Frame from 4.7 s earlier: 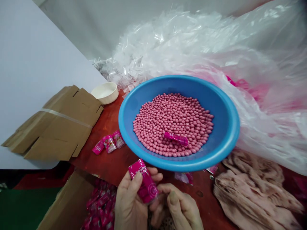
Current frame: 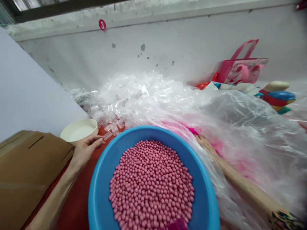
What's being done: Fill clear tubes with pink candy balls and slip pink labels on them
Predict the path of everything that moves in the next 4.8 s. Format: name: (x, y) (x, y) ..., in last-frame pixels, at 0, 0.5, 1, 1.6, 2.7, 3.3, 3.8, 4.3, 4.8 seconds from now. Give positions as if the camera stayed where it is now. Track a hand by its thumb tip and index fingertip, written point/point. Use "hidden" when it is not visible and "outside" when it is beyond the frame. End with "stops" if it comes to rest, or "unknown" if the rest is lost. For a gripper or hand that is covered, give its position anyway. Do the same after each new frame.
blue basin of pink candy balls: (153, 188) (152, 183) (149, 192) (132, 202) (120, 201) (156, 212) stops
pink label packet: (177, 225) (177, 225) (168, 210) hidden hidden hidden hidden hidden hidden
left hand: (106, 137)/(104, 137) (118, 140)/(119, 143) (120, 146)/(119, 143) (101, 164)/(99, 157) (137, 172)/(128, 154) outside outside outside outside

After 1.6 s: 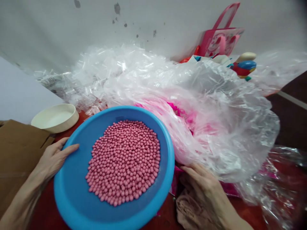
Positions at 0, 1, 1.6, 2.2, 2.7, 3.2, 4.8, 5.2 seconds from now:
blue basin of pink candy balls: (115, 167) (103, 167) (128, 164) stops
beige cloth: (192, 208) (200, 208) (201, 200) (224, 209) (187, 186) (207, 191) (192, 193) (192, 193)
pink label sleeve: (230, 189) (230, 189) (230, 189) (230, 189) (230, 189) (230, 189) (237, 223) (225, 227)
left hand: (82, 143)/(80, 138) (122, 147)/(112, 133) (166, 197)/(172, 179) (167, 198)/(172, 179) (159, 200)/(164, 194) (184, 199)/(190, 190) outside (218, 217)/(210, 198)
right hand: (187, 174)/(177, 170) (189, 186)/(179, 168) (187, 218)/(189, 194) (231, 224)/(229, 204) (178, 192)/(174, 176) (215, 186)/(203, 182) (253, 229)/(237, 222) (234, 229)/(220, 213)

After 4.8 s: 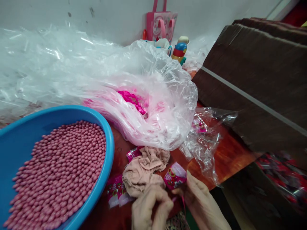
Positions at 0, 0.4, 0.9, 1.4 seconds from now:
pink label sleeve: (175, 176) (169, 184) (159, 188) (164, 192)
left hand: (167, 197)/(168, 209) (166, 179)/(162, 166) (165, 180)/(161, 183) (164, 190)/(160, 181)
right hand: (184, 176)/(176, 175) (173, 182)/(167, 174) (165, 195)/(159, 179) (169, 190)/(157, 194)

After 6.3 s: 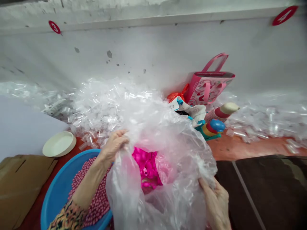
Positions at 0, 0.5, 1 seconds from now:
left hand: (132, 138)/(135, 137) (122, 132)/(121, 124) (133, 144)/(132, 140)
right hand: (197, 176)/(196, 172) (198, 173)/(197, 168) (190, 171)/(204, 158)

